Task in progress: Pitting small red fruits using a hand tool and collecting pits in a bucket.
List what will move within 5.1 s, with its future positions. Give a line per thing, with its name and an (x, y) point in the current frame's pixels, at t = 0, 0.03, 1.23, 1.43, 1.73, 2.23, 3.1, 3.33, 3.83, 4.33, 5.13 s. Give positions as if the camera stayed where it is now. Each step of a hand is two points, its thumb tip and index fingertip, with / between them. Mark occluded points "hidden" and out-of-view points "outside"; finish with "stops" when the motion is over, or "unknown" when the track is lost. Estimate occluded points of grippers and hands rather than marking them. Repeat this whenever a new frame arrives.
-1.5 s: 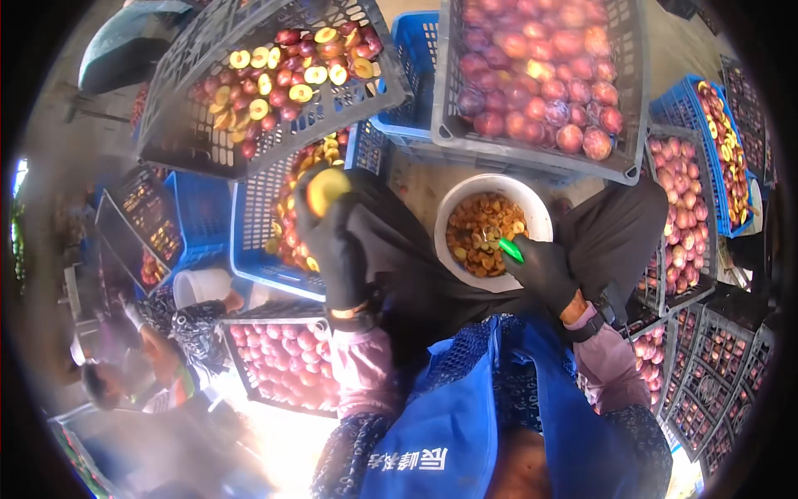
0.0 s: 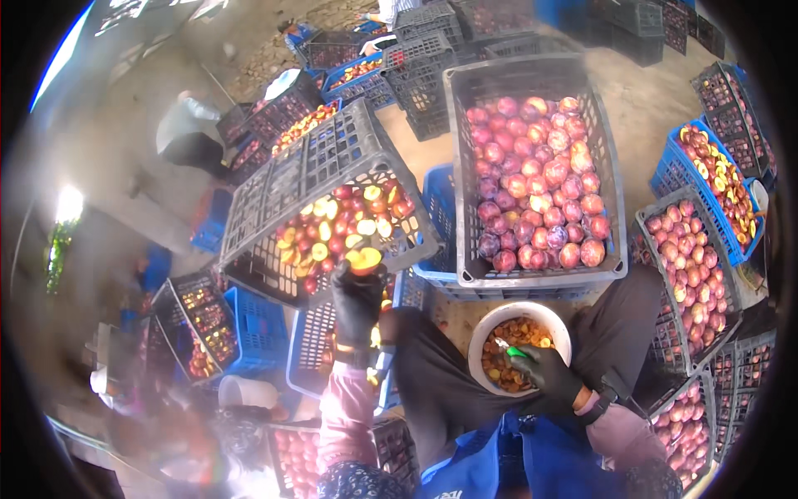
green-handled pitting tool: (514, 352) (512, 351) (515, 344) (517, 348) (519, 342) (516, 345) (516, 344) (514, 344) (514, 346) (514, 358) (523, 336)
yellow-fleshed plum half: (364, 261) (371, 263) (500, 328) (500, 332) (504, 330) (507, 327) (506, 327) (505, 330) (505, 330) (501, 322) (493, 342)
left hand: (348, 272)/(362, 253) (352, 268)/(371, 252) (504, 310)/(513, 303) (512, 317)/(518, 307) (504, 299)/(520, 303) (498, 301)/(516, 304) (497, 303)/(515, 307) (496, 303)/(514, 308) (498, 302)/(513, 304) (495, 303)/(518, 307) (507, 345)/(494, 315)
right hand: (519, 358)/(517, 352) (518, 356)/(516, 351) (518, 355)/(536, 344) (519, 359)/(537, 344) (523, 354)/(526, 353) (523, 345)/(519, 371) (522, 342)/(520, 371) (520, 347)/(511, 358) (519, 344)/(514, 368) (518, 363)/(522, 363) (524, 346)/(530, 329)

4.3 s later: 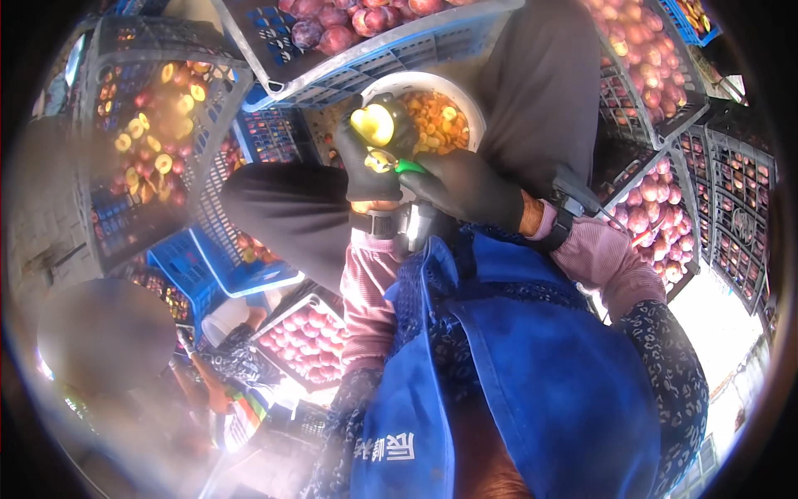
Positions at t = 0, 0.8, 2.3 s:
green-handled pitting tool: (405, 166) (402, 134) (436, 136)
yellow-fleshed plum half: (373, 124) (367, 157) hidden
left hand: (353, 103)/(386, 95) (385, 155)/(354, 121) (224, 76)/(205, 81)
right hand: (412, 172)/(421, 166) (408, 148)/(409, 121) (435, 141)/(440, 123)

